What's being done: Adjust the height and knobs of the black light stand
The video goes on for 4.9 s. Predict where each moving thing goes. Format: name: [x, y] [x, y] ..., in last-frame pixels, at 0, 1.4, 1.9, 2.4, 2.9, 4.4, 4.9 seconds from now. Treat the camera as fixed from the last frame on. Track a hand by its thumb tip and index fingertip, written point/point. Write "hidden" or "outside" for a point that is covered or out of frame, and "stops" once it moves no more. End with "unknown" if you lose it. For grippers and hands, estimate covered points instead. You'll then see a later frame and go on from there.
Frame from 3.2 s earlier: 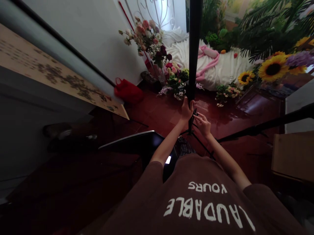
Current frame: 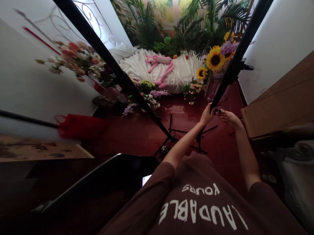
black light stand: [217, 98] [219, 97] [218, 98] [218, 99] [218, 100] [219, 107] [219, 107]
left hand: [216, 108]/[215, 104] [215, 108]/[215, 104] [215, 108]/[215, 103] [214, 108]/[213, 103] [215, 108]/[215, 104] [145, 113]/[149, 116] [150, 110]/[154, 112]
right hand: [219, 110]/[218, 113] [219, 101]/[224, 91] [215, 85]/[222, 76] [209, 103]/[214, 94] [220, 112]/[221, 105] [223, 109]/[222, 114] [167, 118]/[167, 122]

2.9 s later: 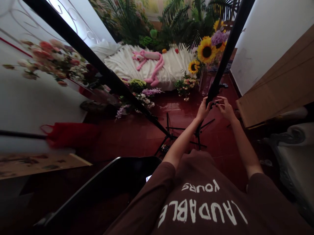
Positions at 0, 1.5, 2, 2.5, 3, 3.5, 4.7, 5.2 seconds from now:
black light stand: [137, 105] [137, 105] [137, 103] [135, 102] [135, 102] [127, 105] [133, 106] [132, 108]
black light stand: [213, 93] [214, 101] stops
left hand: [211, 102]/[210, 97] [140, 113]/[144, 116] [145, 110]/[149, 111] [144, 109]/[149, 111] [145, 110]/[149, 111] [147, 111]/[148, 110] stops
right hand: [216, 105]/[217, 98] [219, 102]/[219, 107] [163, 116]/[163, 120] [154, 115]/[152, 118] [149, 118]/[147, 106] [114, 95]/[97, 73] [154, 114]/[158, 111] [158, 119]/[155, 115]

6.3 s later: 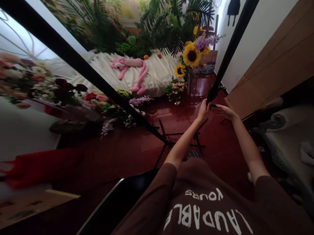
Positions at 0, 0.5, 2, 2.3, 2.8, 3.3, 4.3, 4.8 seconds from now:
black light stand: [132, 111] [132, 111] [132, 111] [132, 111] [132, 111] [132, 111] [134, 119] [133, 120]
black light stand: [212, 93] [212, 94] [213, 92] [212, 94] [212, 95] [211, 99] [210, 104] [210, 104]
left hand: [211, 101]/[211, 99] [212, 102]/[210, 100] [211, 104]/[209, 100] [211, 104]/[209, 101] [211, 104]/[210, 101] [204, 109]/[203, 107] [147, 123]/[146, 120] [147, 123]/[146, 121]
right hand: [215, 105]/[213, 106] [213, 107]/[217, 105] [212, 87]/[215, 80] [216, 105]/[217, 103] [215, 104]/[215, 105] [211, 109]/[212, 113] [156, 126]/[160, 130] [153, 129]/[157, 127]

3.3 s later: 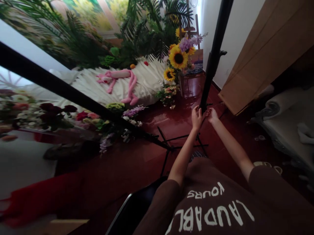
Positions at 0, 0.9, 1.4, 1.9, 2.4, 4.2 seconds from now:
black light stand: [125, 124] [136, 128] [135, 128] [133, 128] [123, 125] [133, 139]
left hand: [200, 109]/[198, 107] [145, 133]/[144, 130] [145, 133]/[144, 130] [143, 133]/[143, 131] [125, 126]/[133, 121] unknown
right hand: [206, 108]/[208, 111] [155, 134]/[159, 137] [152, 138]/[156, 135] [157, 143]/[157, 143] [157, 144]/[151, 135] [148, 138]/[155, 139]

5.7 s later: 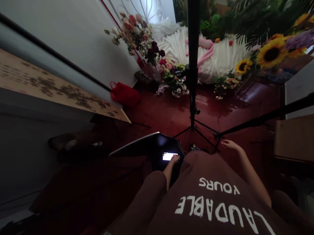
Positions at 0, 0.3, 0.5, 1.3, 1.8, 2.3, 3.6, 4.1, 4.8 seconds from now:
black light stand: [260, 119] [260, 119] [260, 119] [269, 110] [270, 109] [275, 109] [270, 110] [269, 113] [266, 117]
right hand: [220, 143]/[221, 144] [244, 136]/[242, 139] [271, 126]/[261, 130] [267, 127]/[271, 127] [293, 117]/[305, 108] [300, 91]/outside [270, 120]/[269, 121] [263, 124]/[267, 125] [214, 120]/[212, 118]

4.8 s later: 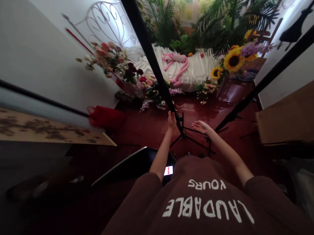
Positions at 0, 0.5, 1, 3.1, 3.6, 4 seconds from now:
right hand: [196, 123]/[195, 122] [181, 117]/[184, 121] [176, 119]/[182, 119] [180, 116]/[181, 115] unknown

